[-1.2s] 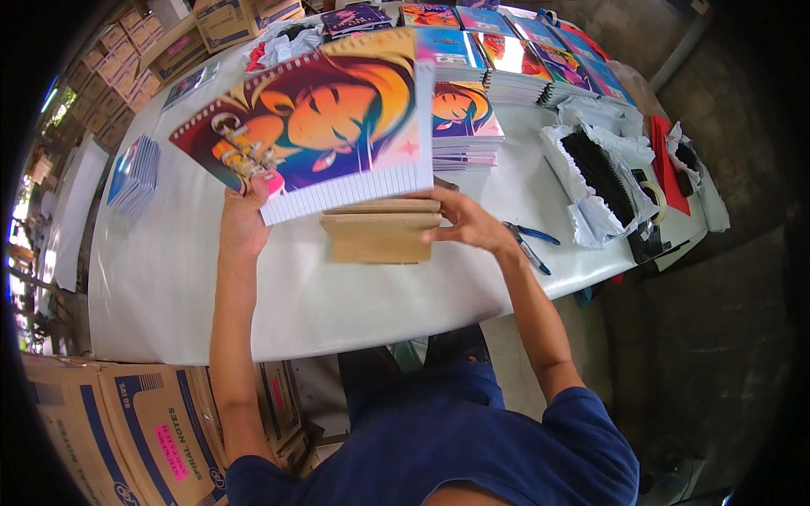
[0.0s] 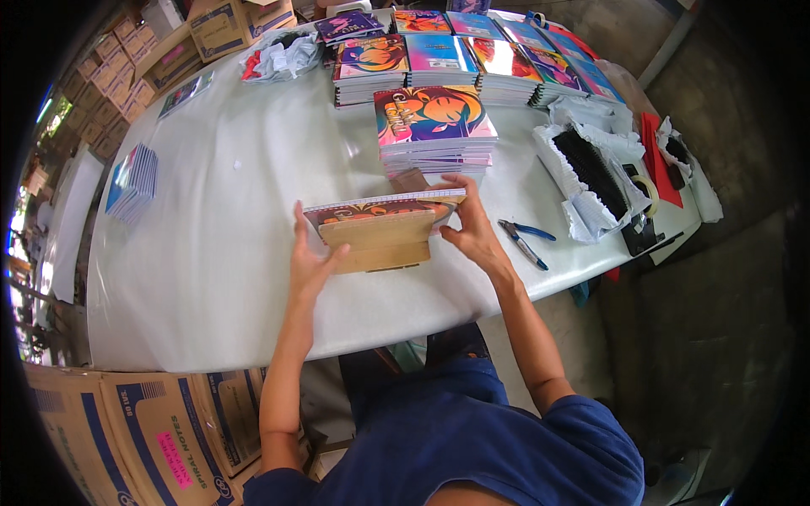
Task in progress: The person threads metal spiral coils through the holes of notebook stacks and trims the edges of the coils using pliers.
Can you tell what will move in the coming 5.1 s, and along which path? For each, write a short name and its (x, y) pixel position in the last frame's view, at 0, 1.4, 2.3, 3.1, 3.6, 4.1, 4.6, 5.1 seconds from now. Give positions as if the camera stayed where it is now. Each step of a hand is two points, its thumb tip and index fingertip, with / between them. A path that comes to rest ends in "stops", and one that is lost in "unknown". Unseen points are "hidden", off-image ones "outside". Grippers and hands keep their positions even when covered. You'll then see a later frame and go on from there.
colorful Glam Girl notebook: (383, 209) (365, 225) (330, 230) (339, 241) (339, 235) (376, 223) (362, 228) (361, 225)
black metal spiral coil: hidden hidden (470, 203) (471, 230) (471, 246) (473, 208) (449, 217) (426, 207)
brown leather pad: (409, 181) (409, 181) (409, 181) (391, 198) (435, 187) (433, 193) (401, 200) (375, 194)
left hand: (350, 242)/(295, 196) (305, 204)/(275, 156) (428, 220)/(424, 183) (435, 248)/(439, 200) (440, 244)/(441, 180) (416, 227)/(393, 146) (393, 232)/(370, 152) (370, 233)/(339, 154)
right hand: (443, 230)/(439, 177) (577, 120)/(571, 113) (449, 209)/(440, 200) (428, 224)/(403, 206) (426, 225)/(430, 197) (457, 194)/(424, 189) (420, 204)/(401, 203) (391, 196)/(380, 199)

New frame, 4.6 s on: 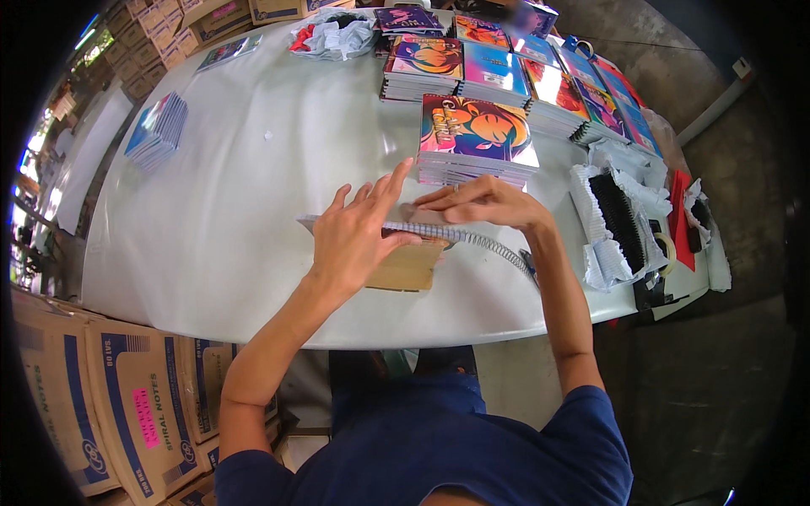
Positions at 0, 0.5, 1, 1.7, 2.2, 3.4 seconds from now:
colorful Glam Girl notebook: (386, 233) (385, 229) (385, 230) (384, 227) (386, 227) (364, 206)
black metal spiral coil: (475, 239) (454, 224) (427, 222) (395, 218) (388, 216) (412, 218)
brown leather pad: (433, 214) (407, 202) (386, 188) (363, 184) (339, 197) (469, 230)
left hand: (416, 242)/(412, 157) (392, 239)/(379, 152) (369, 234)/(342, 149) (336, 220)/(273, 166) (336, 217)/(276, 169) (396, 250)/(404, 208)
right hand: (449, 221)/(429, 214) (422, 206)/(409, 205) (430, 168)/(398, 183) (408, 164)/(377, 184) (358, 182)/(350, 190) (515, 274)/(523, 255)

